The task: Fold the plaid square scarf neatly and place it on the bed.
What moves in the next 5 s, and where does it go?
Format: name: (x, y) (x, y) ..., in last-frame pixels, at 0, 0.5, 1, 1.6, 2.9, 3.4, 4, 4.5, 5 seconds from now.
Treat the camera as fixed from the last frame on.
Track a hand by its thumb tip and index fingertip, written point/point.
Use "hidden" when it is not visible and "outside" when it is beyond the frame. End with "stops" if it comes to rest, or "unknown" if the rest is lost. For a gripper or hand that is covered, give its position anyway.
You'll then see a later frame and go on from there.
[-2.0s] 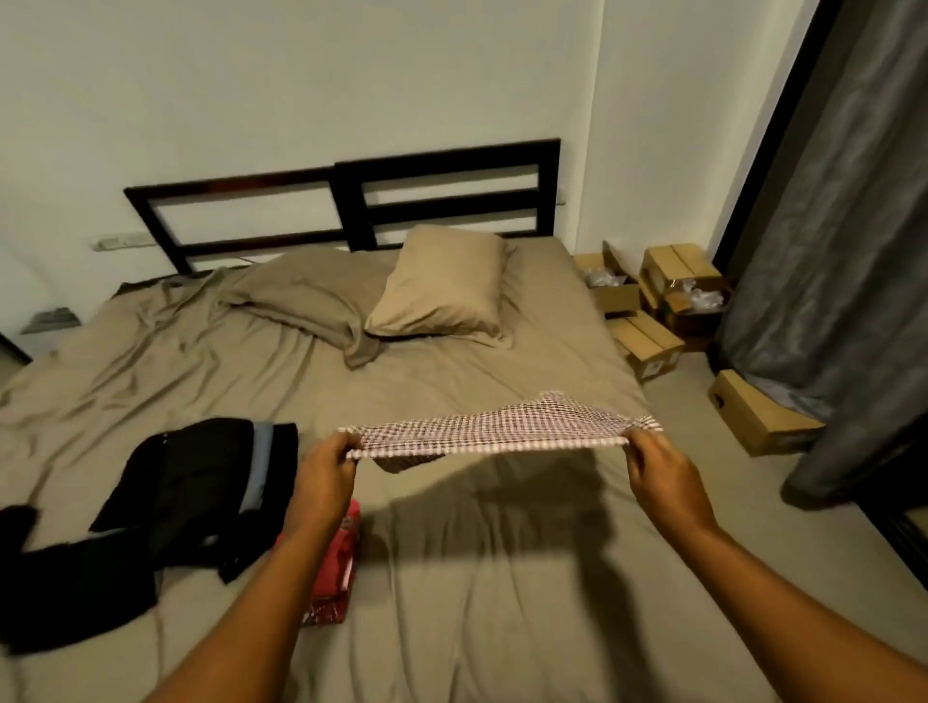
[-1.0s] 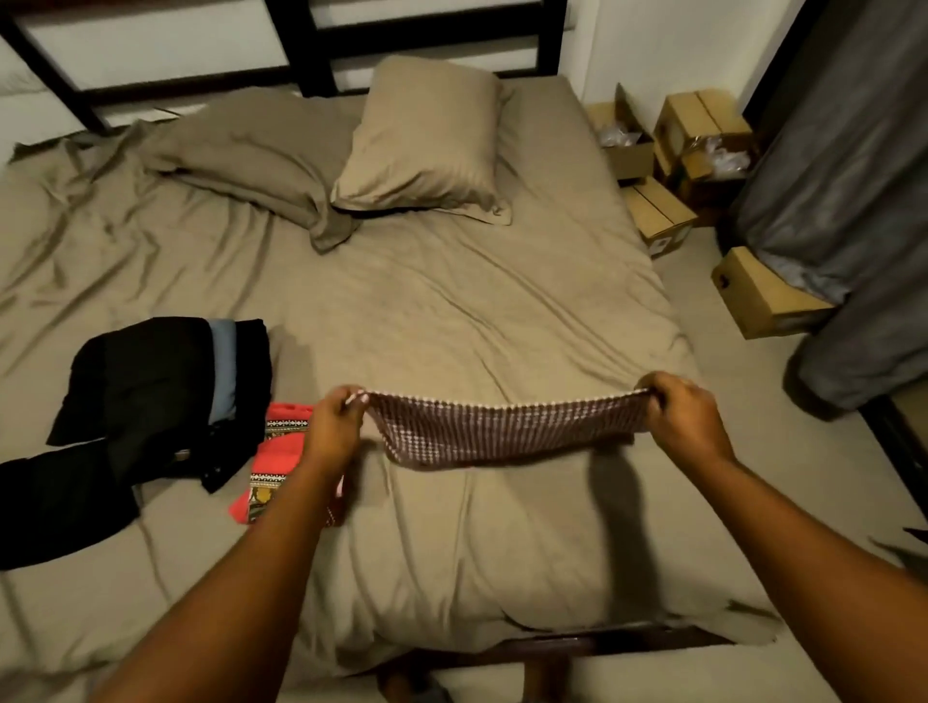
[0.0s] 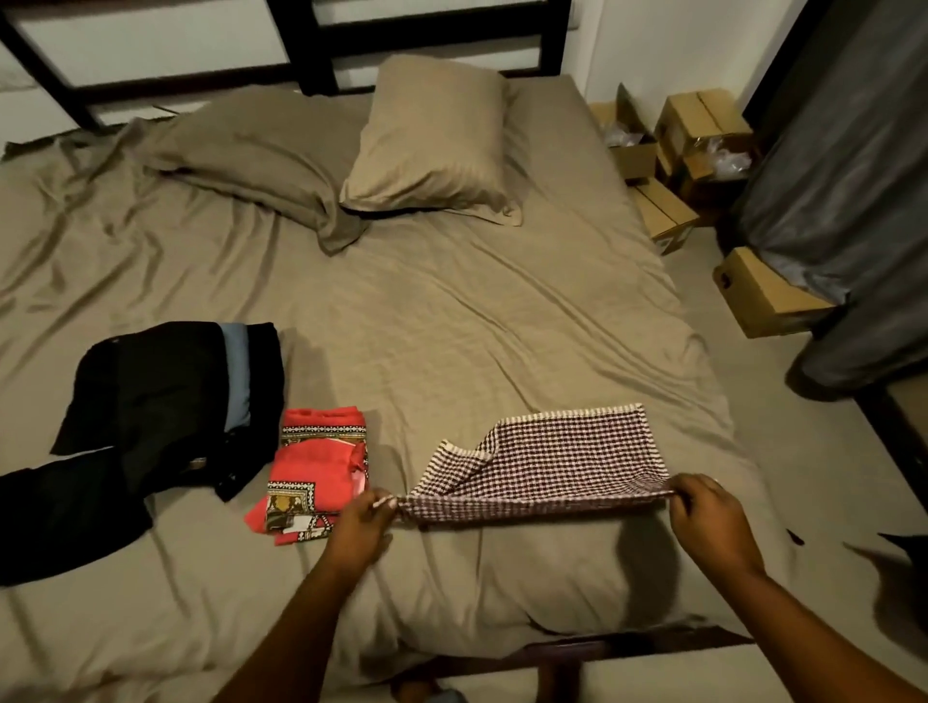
plaid square scarf: (544, 467) (493, 351) (518, 471) (516, 443) (588, 450) (591, 443) (624, 458) (555, 478) (325, 473)
left hand: (392, 506)/(395, 515) (364, 376)/(364, 369) (389, 531)/(385, 537) (411, 403)/(395, 407) (575, 470)/(554, 444) (539, 438)/(536, 446) (620, 443)/(589, 448) (538, 468)/(524, 461) (296, 479)/(275, 469)
right hand: (681, 502)/(672, 488) (660, 452)/(647, 443) (665, 546)/(656, 532) (627, 420)/(633, 396) (656, 452)/(656, 441) (579, 452)/(584, 435) (658, 475)/(671, 488) (577, 471)/(579, 465) (340, 483)/(351, 448)

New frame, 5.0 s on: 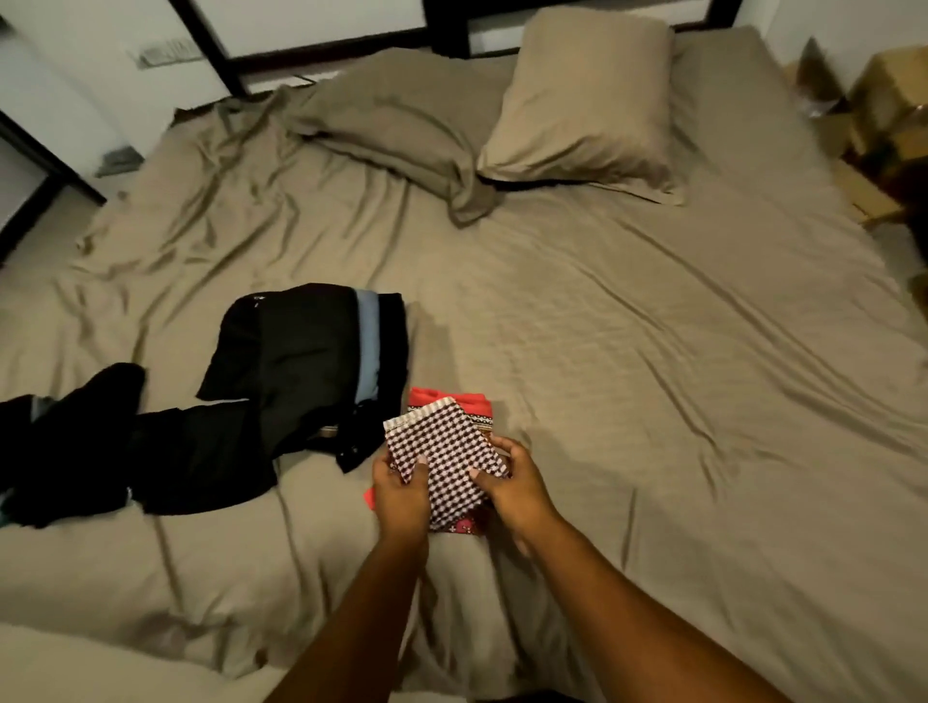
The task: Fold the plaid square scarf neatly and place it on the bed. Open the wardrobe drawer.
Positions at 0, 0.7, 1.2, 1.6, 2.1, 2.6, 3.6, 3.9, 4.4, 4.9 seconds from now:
plaid square scarf: (444, 461) (432, 476) (418, 474) (418, 474) (418, 474) (418, 474) hidden hidden hidden hidden
left hand: (424, 466)/(401, 452) (374, 537)/(339, 488) outside/(203, 632) outside/(46, 653) outside/(34, 616) outside unknown
right hand: (473, 481)/(485, 444) (420, 535)/(452, 474) outside/(350, 631) outside/(214, 664) outside/(151, 701) outside unknown

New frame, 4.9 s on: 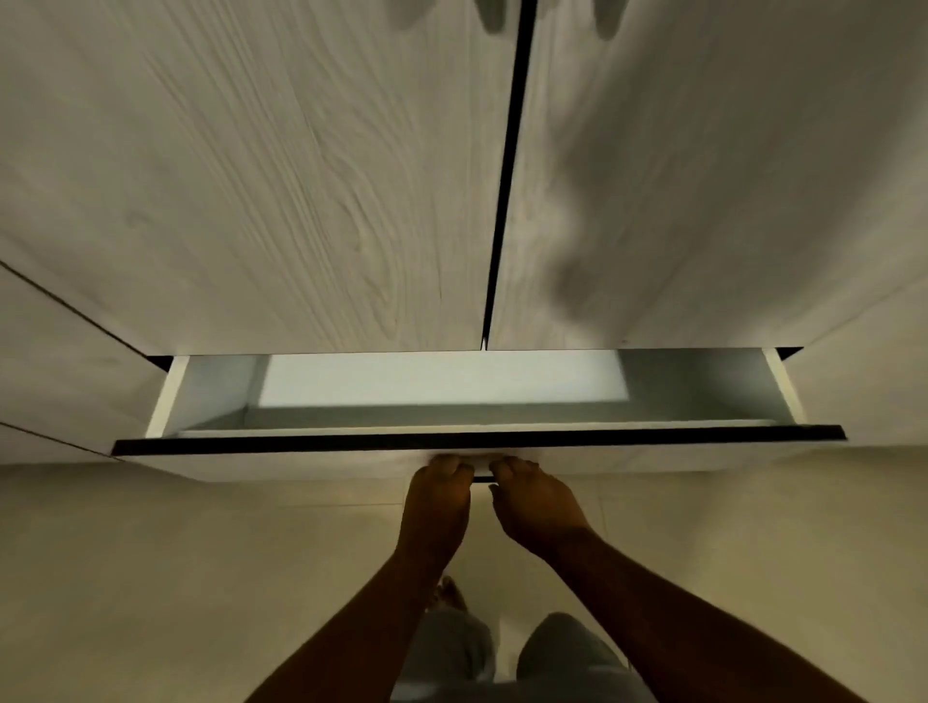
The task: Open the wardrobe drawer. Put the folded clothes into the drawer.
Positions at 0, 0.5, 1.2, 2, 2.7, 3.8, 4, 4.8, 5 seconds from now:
white wardrobe drawer: (478, 406) (489, 448) (480, 509) (536, 487) stops
left hand: (470, 492)/(471, 481) (444, 570)/(464, 524) outside/(468, 685) outside/(535, 665) outside outside outside outside outside
right hand: (502, 496)/(500, 468) (601, 556)/(585, 545) outside/(607, 693) outside outside outside outside unknown

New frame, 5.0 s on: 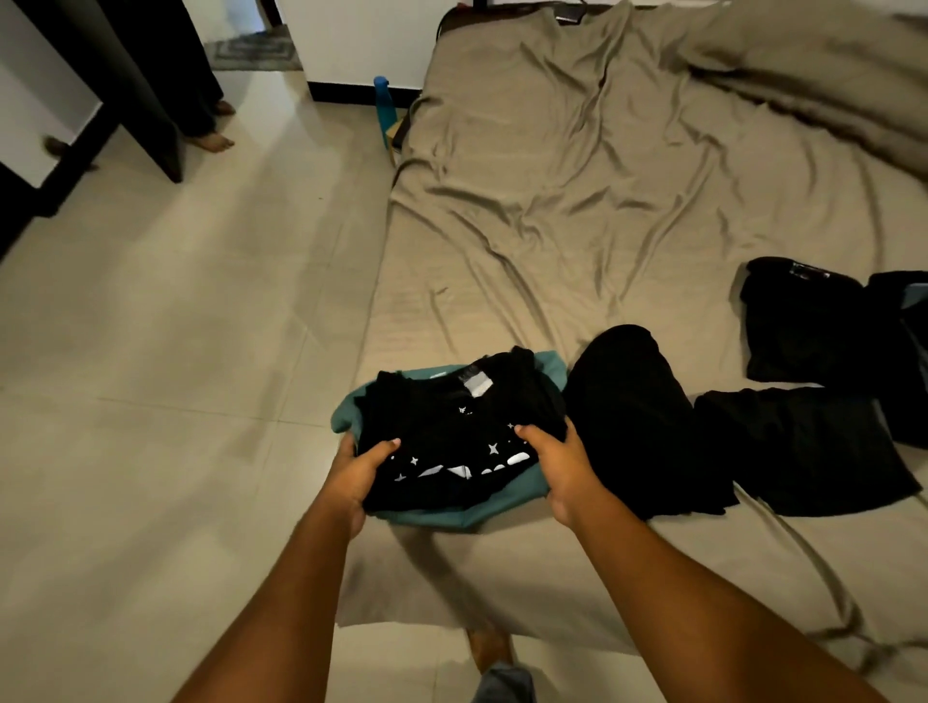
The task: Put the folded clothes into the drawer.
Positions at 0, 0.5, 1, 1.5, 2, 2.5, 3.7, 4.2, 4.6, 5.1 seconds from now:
stack of folded black and teal shirts: (452, 439) (663, 473) outside outside outside outside outside outside stops
left hand: (400, 441)/(381, 421) (622, 474)/(623, 400) outside unknown
right hand: (514, 430)/(531, 409) (796, 539)/(817, 470) unknown

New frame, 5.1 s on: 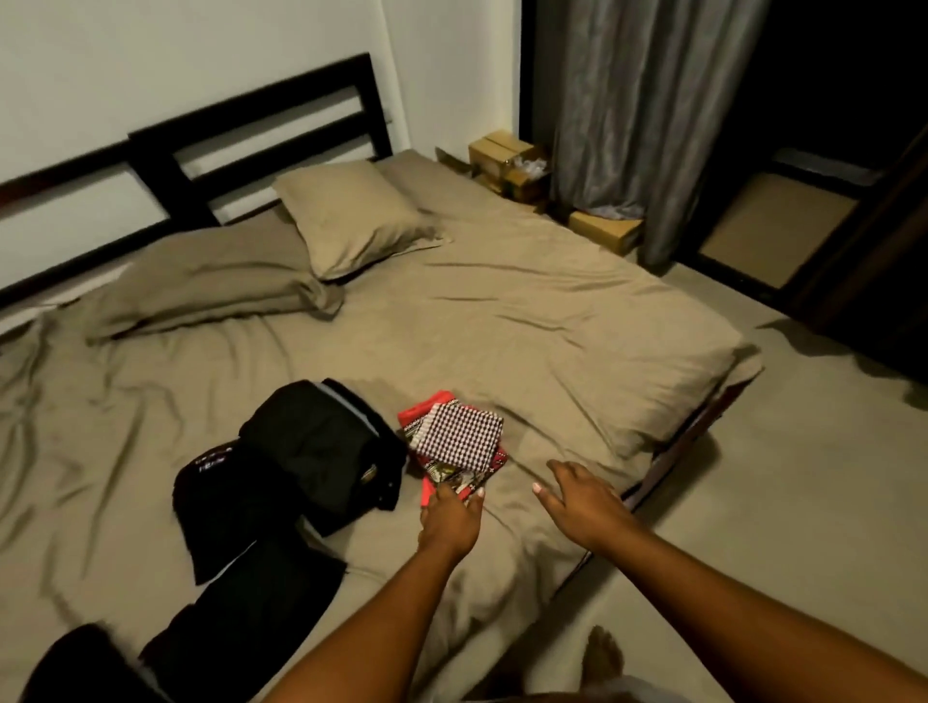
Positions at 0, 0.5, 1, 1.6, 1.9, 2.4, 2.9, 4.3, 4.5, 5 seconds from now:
plaid square scarf: (460, 435) (456, 434) (451, 439) (497, 422) (567, 433) outside outside outside outside outside
folded red patterned cloth: (451, 471) (430, 414) (430, 421) (481, 487) (525, 490) (808, 616) outside outside outside outside
left hand: (478, 490)/(444, 483) (454, 451)/(425, 455) (444, 443)/(434, 466) (486, 427)/(479, 423) (553, 442)/(546, 415) outside outside outside outside (747, 579)/(706, 502)
right hand: (536, 485)/(551, 463) (482, 419)/(499, 406) (466, 431)/(479, 435) (517, 427)/(511, 414) (591, 462)/(595, 431) outside outside outside outside (826, 599)/(878, 567)

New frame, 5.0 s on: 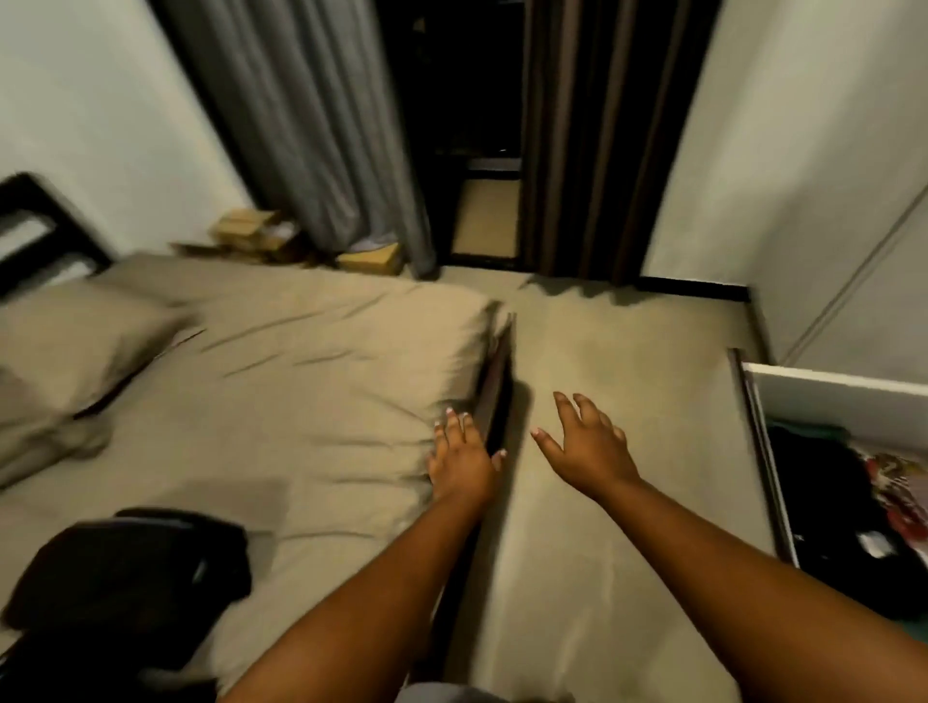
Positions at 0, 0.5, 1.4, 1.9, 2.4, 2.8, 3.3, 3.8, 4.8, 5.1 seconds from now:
stack of folded black and blue trousers: (130, 587) (130, 587) (140, 574) (183, 562) (239, 570) (249, 570) (273, 587) (534, 580) outside outside
left hand: (502, 447)/(463, 412) (187, 644)/(129, 660) (131, 587)/(150, 653) (197, 574)/(208, 598) (201, 585)/(218, 612) (205, 570)/(230, 589) (228, 567)/(248, 565) (490, 541)/(488, 506) outside outside
right hand: (535, 427)/(559, 393) (191, 610)/(220, 560) (153, 562)/(206, 530) (226, 545)/(245, 524) (254, 558)/(288, 534) (259, 546)/(286, 529) (313, 574)/(347, 538) (596, 610)/(608, 556) outside outside

